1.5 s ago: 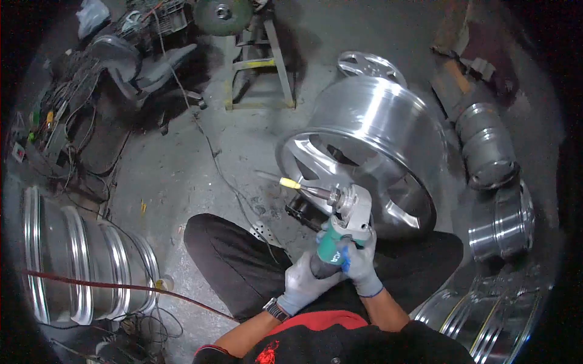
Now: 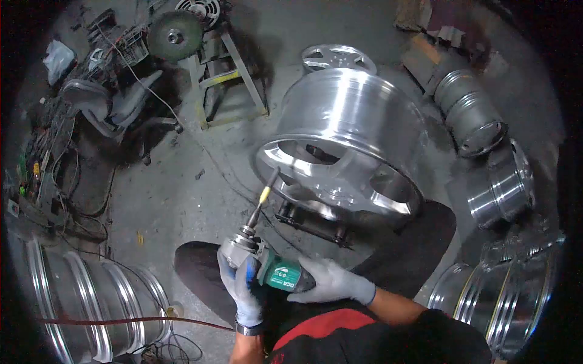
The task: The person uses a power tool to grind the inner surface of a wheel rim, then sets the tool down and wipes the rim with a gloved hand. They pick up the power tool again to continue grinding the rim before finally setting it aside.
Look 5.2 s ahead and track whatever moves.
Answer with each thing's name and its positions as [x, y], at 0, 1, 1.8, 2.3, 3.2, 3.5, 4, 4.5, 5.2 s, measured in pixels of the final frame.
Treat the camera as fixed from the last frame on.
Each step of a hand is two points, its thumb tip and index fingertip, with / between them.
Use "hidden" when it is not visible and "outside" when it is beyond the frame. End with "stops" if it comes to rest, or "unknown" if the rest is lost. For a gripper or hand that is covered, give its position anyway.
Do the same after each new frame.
green and silver angle grinder: [262, 263] [269, 236] [270, 233] [280, 237] [245, 224] [236, 221] [222, 217] stops
left hand: [244, 256]/[239, 236] [244, 218]/[261, 213] [248, 214]/[264, 212] [253, 218]/[270, 215] [218, 201]/[239, 199] [205, 196]/[231, 197] [199, 191]/[221, 190] [199, 191]/[223, 191] [201, 185]/[223, 185]
right hand: [291, 295]/[294, 250] [291, 270]/[296, 229] [292, 266]/[297, 227] [301, 269]/[304, 229] [268, 262]/[276, 220] [259, 260]/[268, 220] [241, 260]/[252, 221] [241, 257]/[255, 216] [237, 257]/[254, 216]

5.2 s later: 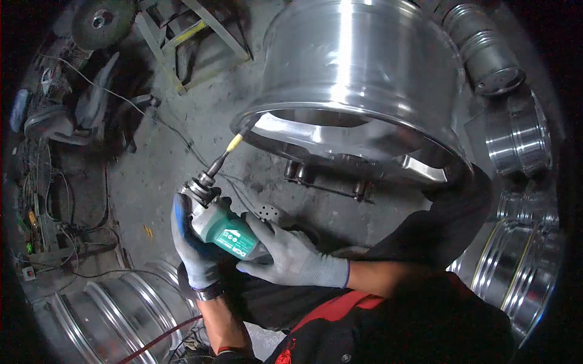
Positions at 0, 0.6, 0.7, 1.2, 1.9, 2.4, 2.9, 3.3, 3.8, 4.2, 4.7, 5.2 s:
green and silver angle grinder: [212, 221] [215, 215] [215, 216] [210, 215] [214, 213] [216, 214] [241, 217] [229, 216] [233, 219] [245, 221] [228, 221] [230, 218]
left hand: [174, 195]/[202, 183] [176, 189]/[204, 178] [178, 188]/[203, 177] [174, 185]/[198, 175] [177, 184]/[204, 174] [177, 186]/[204, 176] [208, 191]/[238, 183] [193, 194]/[223, 182] [197, 196]/[227, 186] [206, 198]/[238, 187] [191, 201]/[219, 186] [197, 201]/[223, 189]
right hand: [244, 266]/[253, 210] [243, 261]/[251, 203] [242, 262]/[252, 204] [235, 262]/[247, 206] [240, 261]/[252, 203] [243, 259]/[254, 203] [266, 262]/[277, 206] [262, 259]/[268, 204] [262, 261]/[268, 207] [272, 264]/[279, 210] [260, 261]/[262, 208] [260, 258]/[261, 205]

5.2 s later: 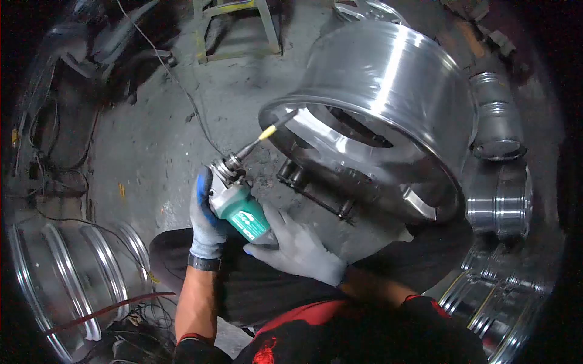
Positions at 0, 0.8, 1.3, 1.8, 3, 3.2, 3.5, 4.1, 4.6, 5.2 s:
green and silver angle grinder: [232, 198] [231, 198] [235, 202] [230, 199] [227, 194] [230, 198] [236, 199] [240, 200] [239, 199] [252, 201]
left hand: [202, 170]/[234, 166] [199, 168]/[227, 163] [203, 168]/[232, 165] [201, 166]/[228, 166] [197, 162]/[225, 160] [199, 162]/[227, 161] [207, 165]/[235, 165] [210, 168]/[240, 167] [210, 166]/[242, 166] [215, 167]/[245, 173]
right hand: [252, 248]/[267, 194] [246, 248]/[261, 195] [247, 250]/[265, 198] [242, 248]/[259, 195] [240, 247]/[257, 194] [241, 248]/[258, 196] [247, 250]/[265, 196] [256, 252]/[271, 199] [256, 250]/[271, 194] [263, 257]/[278, 201]

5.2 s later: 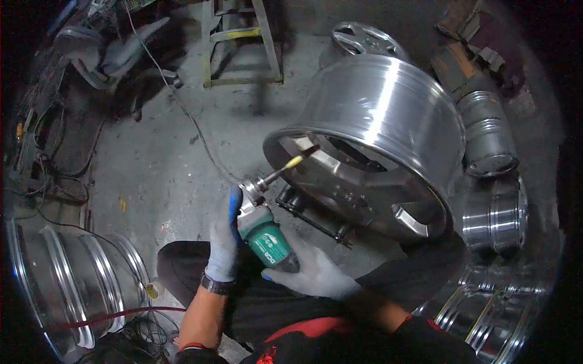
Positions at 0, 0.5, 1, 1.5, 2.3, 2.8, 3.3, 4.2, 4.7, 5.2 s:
green and silver angle grinder: [257, 220] [252, 219] [257, 221] [266, 221] [304, 269] [318, 268] [319, 249] [329, 275] [330, 250] [328, 277]
left hand: [224, 188]/[250, 194] [227, 185]/[250, 191] [231, 186]/[251, 191] [237, 191]/[256, 190] [279, 270]/[254, 256] [272, 307]/[266, 294] unknown
right hand: [266, 271]/[280, 221] [263, 270]/[279, 218] [265, 272]/[281, 220] [268, 274]/[280, 222] [291, 292]/[286, 264] [315, 269]/[312, 253] [319, 275]/[312, 262] [324, 300]/[328, 269] [322, 271]/[319, 249] [321, 294]/[320, 271]

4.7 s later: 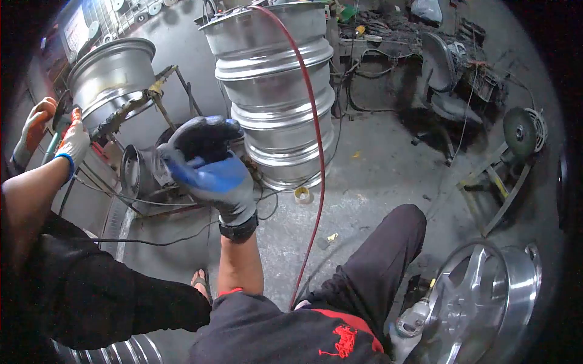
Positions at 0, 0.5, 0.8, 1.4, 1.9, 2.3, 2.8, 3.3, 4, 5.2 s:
green and silver angle grinder: [413, 320] [406, 322] [403, 320] [400, 320] [412, 318] [424, 311] [427, 310] [410, 327] [445, 319] [432, 293]
left hand: [155, 159]/[193, 120] [330, 167]/[343, 158] [473, 259]/[488, 250] [496, 256]/[508, 246] [470, 208]/[464, 202] [417, 191]/[412, 187] [423, 198]/[416, 193] [422, 197]/[420, 192] [401, 338]/[422, 315] [435, 315]/[442, 286]
right hand: [393, 323]/[410, 314] [392, 323]/[406, 316] [391, 321]/[414, 316] [388, 324]/[412, 316] [393, 321]/[410, 311] [401, 317]/[420, 306] [406, 315]/[422, 305] [402, 325]/[409, 321] [429, 322]/[447, 308] [411, 308]/[447, 303]

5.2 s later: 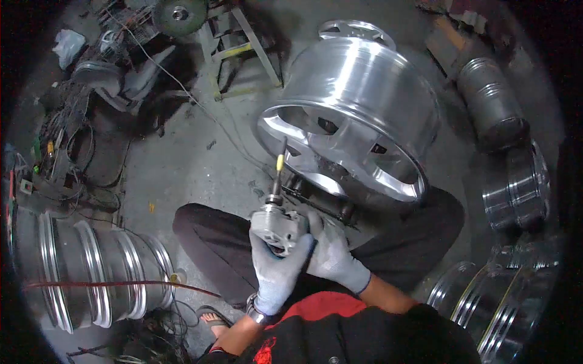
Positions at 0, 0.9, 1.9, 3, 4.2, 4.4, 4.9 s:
green and silver angle grinder: [279, 229] [297, 214] [278, 207] [259, 196] [243, 193] stops
left hand: [306, 238]/[274, 216] [265, 192]/[291, 192] [249, 186]/[273, 184] [227, 173]/[257, 172] [212, 165]/[242, 163] [211, 164]/[240, 163] [209, 167]/[237, 167]
right hand: [292, 251]/[305, 204] [310, 235]/[311, 195] [295, 229]/[294, 187] [273, 219]/[278, 179] [251, 217]/[262, 177] [249, 212]/[262, 171] [247, 213]/[261, 175]

